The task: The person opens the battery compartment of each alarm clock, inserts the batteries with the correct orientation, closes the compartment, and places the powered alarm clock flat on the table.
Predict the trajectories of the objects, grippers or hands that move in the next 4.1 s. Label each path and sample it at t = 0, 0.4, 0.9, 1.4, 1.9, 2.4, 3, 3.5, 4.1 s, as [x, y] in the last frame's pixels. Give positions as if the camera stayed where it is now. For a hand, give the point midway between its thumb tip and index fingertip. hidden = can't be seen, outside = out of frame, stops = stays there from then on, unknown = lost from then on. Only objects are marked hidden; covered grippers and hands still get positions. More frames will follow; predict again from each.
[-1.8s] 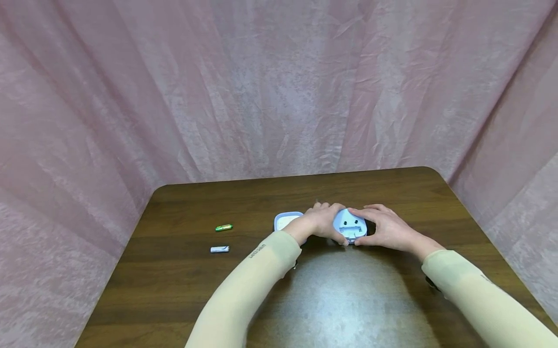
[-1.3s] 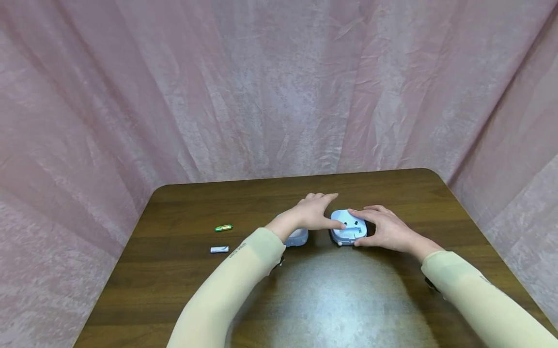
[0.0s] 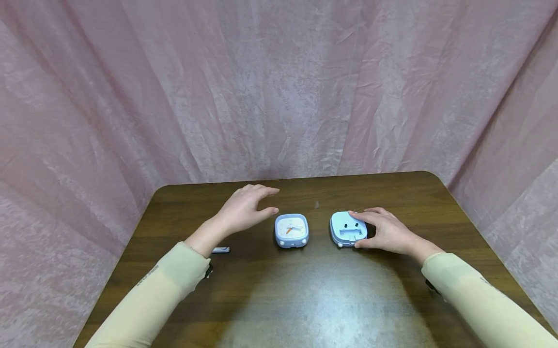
left hand: [275, 201] [258, 208] [237, 224] [226, 246] stops

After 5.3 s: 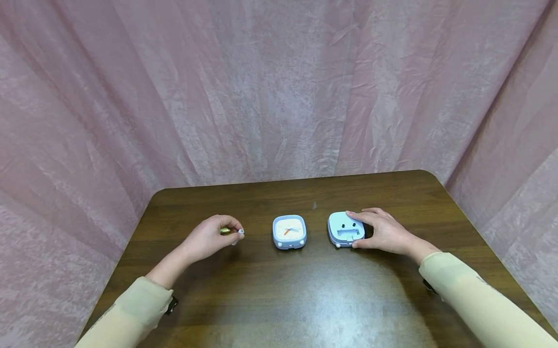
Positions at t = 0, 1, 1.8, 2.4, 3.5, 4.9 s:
white and blue battery: [239, 233] [281, 220] [317, 218] [338, 219] [358, 224] [357, 230]
left hand: [240, 234] [281, 220] [316, 219] [336, 219] [355, 224] [356, 230]

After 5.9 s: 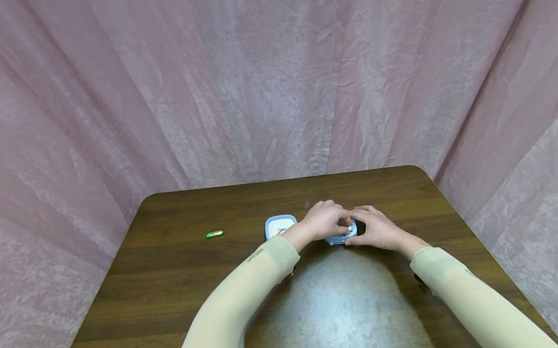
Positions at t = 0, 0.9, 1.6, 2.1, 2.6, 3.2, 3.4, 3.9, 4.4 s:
left hand: [347, 229] [345, 226] [342, 231] [342, 233] [341, 233] [341, 235] [340, 236] [340, 231] [330, 221]

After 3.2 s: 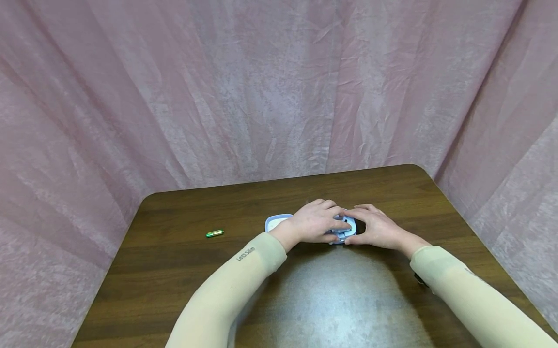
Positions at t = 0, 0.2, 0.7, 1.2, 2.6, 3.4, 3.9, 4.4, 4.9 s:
left hand: [341, 234] [340, 235] [340, 230] [330, 220] stops

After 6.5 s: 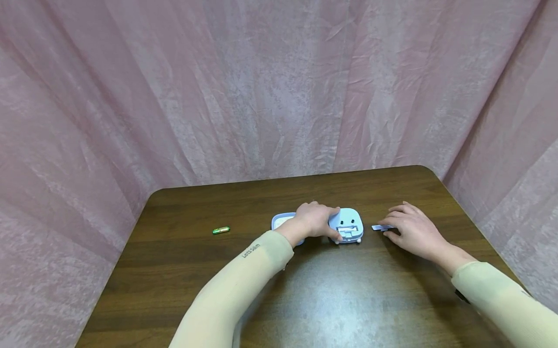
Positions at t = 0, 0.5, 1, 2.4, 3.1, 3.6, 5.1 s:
light blue battery cover: [381, 227] [380, 228] [380, 228] [373, 219] [357, 224] [349, 227] [344, 229]
right hand: [378, 229] [380, 229] [381, 229] [375, 220] [360, 223] [353, 229] [347, 231]

